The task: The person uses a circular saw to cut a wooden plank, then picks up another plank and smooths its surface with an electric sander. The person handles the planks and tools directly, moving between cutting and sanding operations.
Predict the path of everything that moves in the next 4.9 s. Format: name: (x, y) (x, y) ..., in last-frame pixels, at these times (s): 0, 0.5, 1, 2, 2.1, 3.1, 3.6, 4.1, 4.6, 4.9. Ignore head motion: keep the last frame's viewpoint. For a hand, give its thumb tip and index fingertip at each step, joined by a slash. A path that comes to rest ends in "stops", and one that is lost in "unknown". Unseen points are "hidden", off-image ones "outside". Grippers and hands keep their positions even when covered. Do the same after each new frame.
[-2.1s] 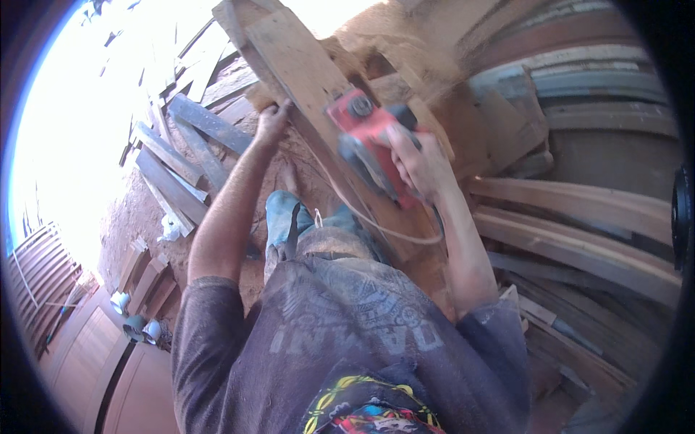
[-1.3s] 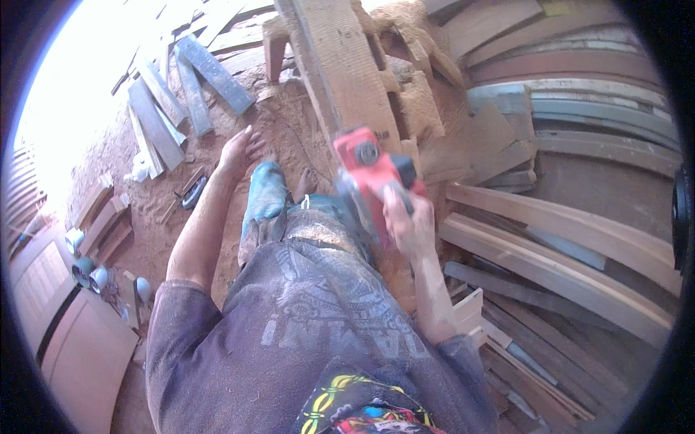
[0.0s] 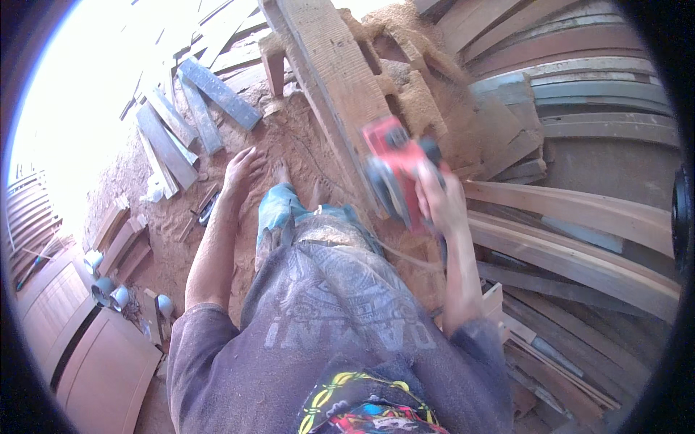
red electric hand planer: (405, 176) (410, 162) (326, 11) outside outside outside (396, 177) (422, 248) (421, 245) (414, 242)
light wooden plank with knots: (347, 89) (347, 89) (342, 79) (341, 62) (341, 62) (338, 62) (336, 40) (392, 111) (381, 85) (351, 92)
left hand: (256, 146)/(259, 144) (285, 59)/(284, 68) (307, 75)/(300, 90) (312, 84)/(305, 100) (312, 82)/(305, 98) (308, 76)/(304, 89) (304, 74)/(344, 31) (298, 106)/(348, 57) (286, 129)/(265, 83) (272, 172)/(269, 163)
right hand: (424, 167)/(412, 187) (427, 162)/(424, 188) outside/(331, 6) outside outside outside (412, 182)/(399, 204) (431, 262)/(414, 269) (424, 251)/(415, 251) (429, 246)/(416, 258)

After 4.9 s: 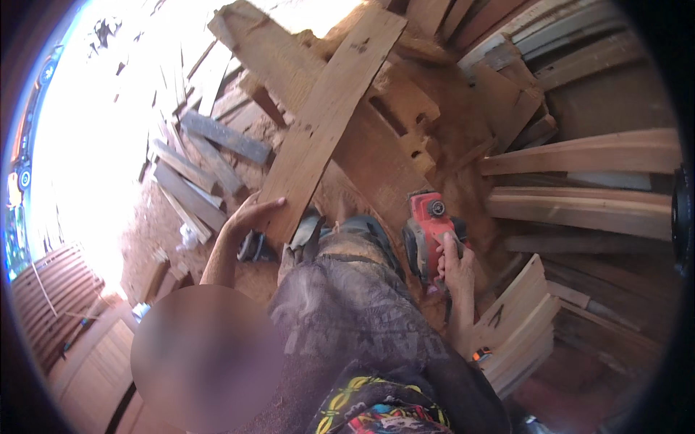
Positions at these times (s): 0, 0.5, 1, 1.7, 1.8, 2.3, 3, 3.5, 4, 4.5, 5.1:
red electric hand planer: (433, 237) (433, 230) (435, 223) (432, 217) (432, 219) (433, 219) (432, 221) (435, 230) (446, 241) (348, 151) (372, 181)
light wooden plank with knots: (327, 114) (324, 131) (319, 147) (342, 141) (340, 117) (341, 94) (334, 83) (335, 149) (325, 132) stops
left hand: (285, 203)/(282, 195) (357, 206)/(353, 201) (360, 220)/(358, 215) (350, 243)/(353, 169) (344, 215)/(352, 156) (329, 189)/(344, 135) (387, 163)/(388, 115) (393, 238)/(338, 191) (379, 233)/(336, 194) (314, 240)/(283, 234) (347, 231)/(334, 215)
right hand: (448, 237)/(439, 251) (452, 226)/(443, 244) (449, 223)/(443, 238) (437, 213)/(436, 226) (436, 213)/(435, 226) (434, 214)/(433, 225) (440, 213)/(437, 226) (450, 227)/(440, 236) (453, 258)/(450, 265) (342, 128)/(347, 151) (373, 157)/(388, 180)

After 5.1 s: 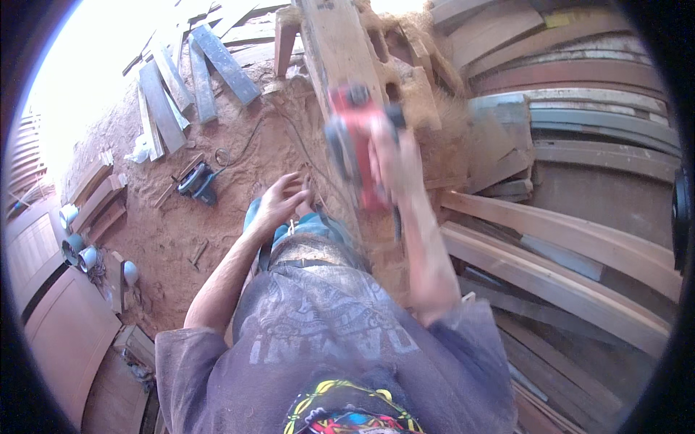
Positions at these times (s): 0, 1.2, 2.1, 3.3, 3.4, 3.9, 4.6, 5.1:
red electric hand planer: (363, 144) (407, 217) (370, 203) (367, 46) (362, 38) outside outside outside
light wooden plank with knots: (347, 71) (347, 71) (347, 71) (345, 23) (341, 21) outside (329, 10) (331, 12)
left hand: (305, 194)/(297, 174) (339, 184)/(331, 156) (264, 197)/(258, 188) (313, 63)/(308, 61) (314, 68)/(308, 63) (314, 64)/(306, 67) (315, 71)/(304, 68) (329, 69)/(317, 75)
right hand: (376, 122)/(377, 152) (416, 224)/(406, 224) (381, 213)/(377, 224) (380, 43)/(381, 69) (374, 27)/(379, 52) outside outside outside

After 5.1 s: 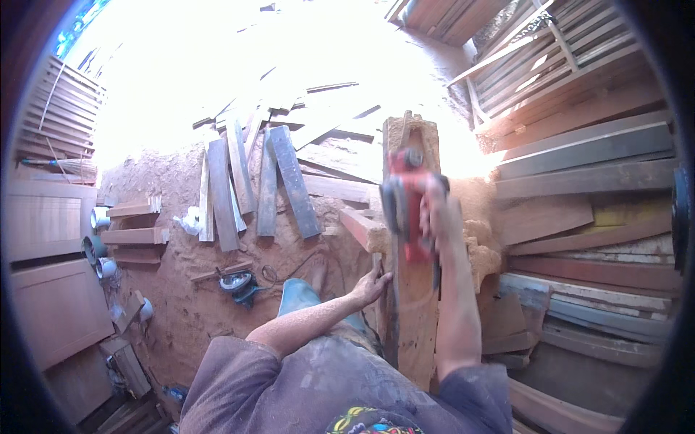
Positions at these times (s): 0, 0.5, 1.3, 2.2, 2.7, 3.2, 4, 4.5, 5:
red electric hand planer: (412, 203) (410, 257) (434, 262) (421, 330) hidden hidden (375, 432) (369, 426) (378, 423)
light wooden plank with knots: (417, 284) (412, 277) (415, 275) (416, 270) (416, 270) (416, 270) (404, 303) (412, 320) (410, 275)
left hand: (391, 274)/(378, 263) (387, 277)/(378, 264) (385, 276)/(371, 260) (369, 272)/(364, 271) unknown
right hand: (431, 179)/(424, 206) (427, 257)/(420, 281) (457, 260)/(447, 280) (449, 329)/(430, 338) (438, 362)/(421, 365) (430, 407)/(414, 405) outside/(377, 431) (396, 431)/(375, 425) (397, 419)/(382, 416)

